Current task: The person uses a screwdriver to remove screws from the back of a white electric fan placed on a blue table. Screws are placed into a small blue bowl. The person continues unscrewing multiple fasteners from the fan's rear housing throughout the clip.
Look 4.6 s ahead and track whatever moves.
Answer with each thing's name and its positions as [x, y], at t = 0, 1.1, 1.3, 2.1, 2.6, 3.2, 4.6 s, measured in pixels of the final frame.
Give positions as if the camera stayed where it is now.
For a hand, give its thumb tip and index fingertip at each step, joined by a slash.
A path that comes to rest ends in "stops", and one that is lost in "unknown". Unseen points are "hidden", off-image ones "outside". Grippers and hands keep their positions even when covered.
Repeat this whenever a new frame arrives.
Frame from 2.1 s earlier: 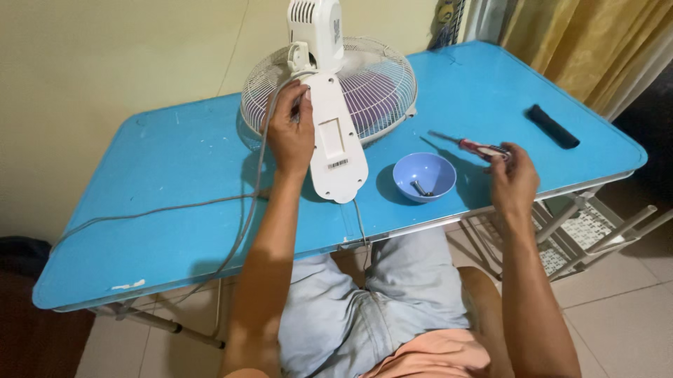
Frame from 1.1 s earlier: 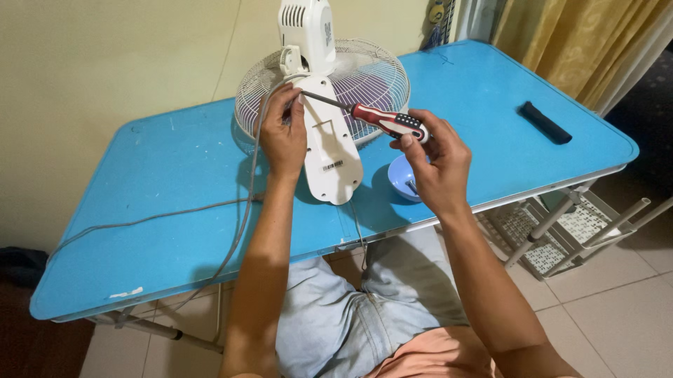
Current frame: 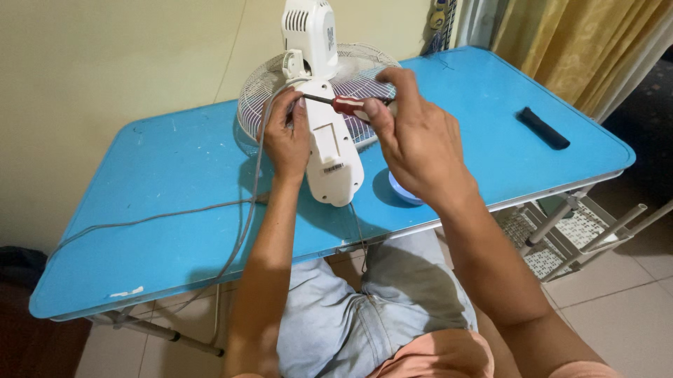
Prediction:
right hand: [374, 107]/[389, 85] [380, 90]/[401, 55] [385, 98]/[406, 68] [372, 104]/[393, 72] [356, 122]/[365, 74] [360, 125]/[363, 80] [370, 103]/[389, 73]

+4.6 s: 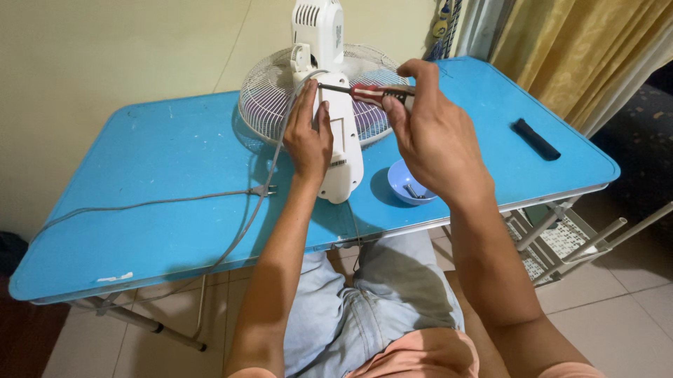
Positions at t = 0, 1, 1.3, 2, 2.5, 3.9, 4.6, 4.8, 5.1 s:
right hand: [389, 100]/[410, 73] [396, 105]/[410, 78] [393, 102]/[414, 70] [386, 103]/[403, 73] [383, 103]/[396, 72] [383, 101]/[399, 66] [391, 101]/[407, 69] [391, 102]/[404, 70] [383, 100]/[400, 73]

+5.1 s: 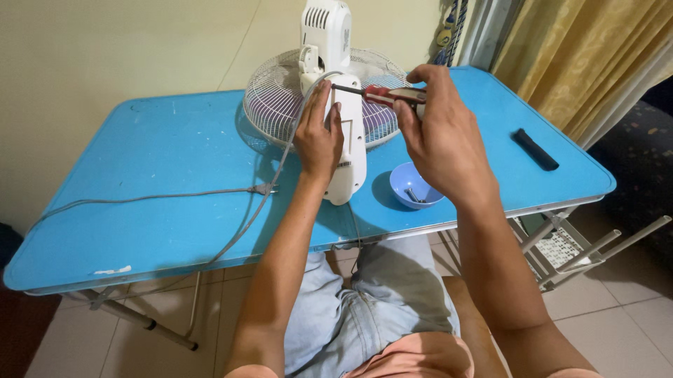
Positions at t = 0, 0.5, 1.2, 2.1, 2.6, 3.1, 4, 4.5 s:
right hand: [399, 102]/[417, 76] [414, 117]/[429, 87] [397, 92]/[424, 79] [396, 95]/[423, 78] [395, 108]/[418, 76] [392, 103]/[422, 74] [390, 99]/[426, 82] [396, 88]/[422, 64]

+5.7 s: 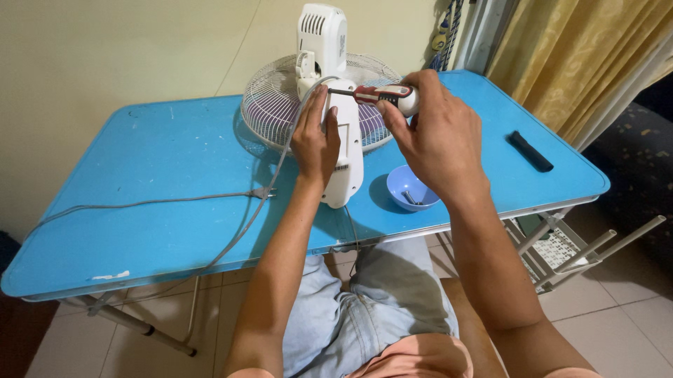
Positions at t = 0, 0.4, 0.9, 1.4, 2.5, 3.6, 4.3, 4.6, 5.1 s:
right hand: [380, 106]/[408, 89] [381, 107]/[407, 89] [383, 102]/[409, 85] [385, 94]/[397, 82] [383, 104]/[400, 77] [379, 106]/[396, 76] [380, 108]/[396, 79] stops

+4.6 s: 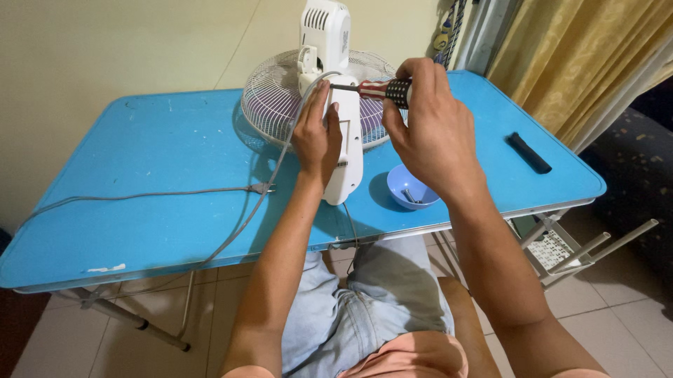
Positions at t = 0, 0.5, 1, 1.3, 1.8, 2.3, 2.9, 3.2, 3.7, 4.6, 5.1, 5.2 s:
flag-patterned screwdriver: [373, 89] [375, 90] [375, 89] [377, 93] [374, 94] [377, 95] [369, 94] [372, 94] [375, 99] [377, 95] [372, 103] [373, 100]
left hand: [333, 105]/[325, 83] [332, 104]/[325, 82] [332, 104]/[325, 82] [333, 105]/[323, 81] [333, 103]/[324, 81] [334, 105]/[325, 83] [346, 116]/[317, 84] stops
right hand: [388, 102]/[406, 73] [388, 100]/[410, 74] [388, 101]/[410, 74] [391, 110]/[404, 80] [386, 113]/[397, 83] [391, 107]/[404, 83] [385, 114]/[398, 88] [391, 114]/[403, 82] [392, 120]/[412, 93] [395, 105]/[414, 85] [385, 121]/[405, 99] [389, 116]/[408, 94]

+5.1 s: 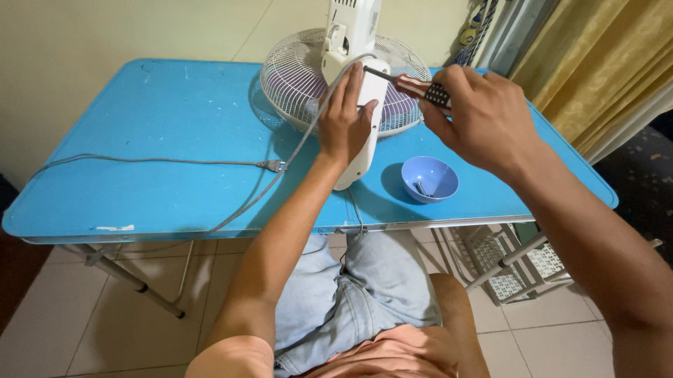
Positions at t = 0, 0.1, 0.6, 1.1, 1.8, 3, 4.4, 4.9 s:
flag-patterned screwdriver: [411, 86] [412, 82] [412, 79] [408, 84] [404, 90] [421, 100] [384, 164] [379, 157]
left hand: [375, 105]/[356, 64] [375, 104]/[355, 64] [373, 104]/[355, 66] [372, 104]/[355, 67] [371, 104]/[352, 67] [352, 139]/[334, 107] [353, 150]/[333, 120] [352, 151]/[332, 120]
right hand: [422, 106]/[445, 85] [426, 101]/[449, 80] [426, 88]/[452, 71] [422, 105]/[445, 79] [419, 112]/[438, 84] [438, 117]/[455, 100] [399, 190]/[409, 168] [393, 181]/[395, 157]

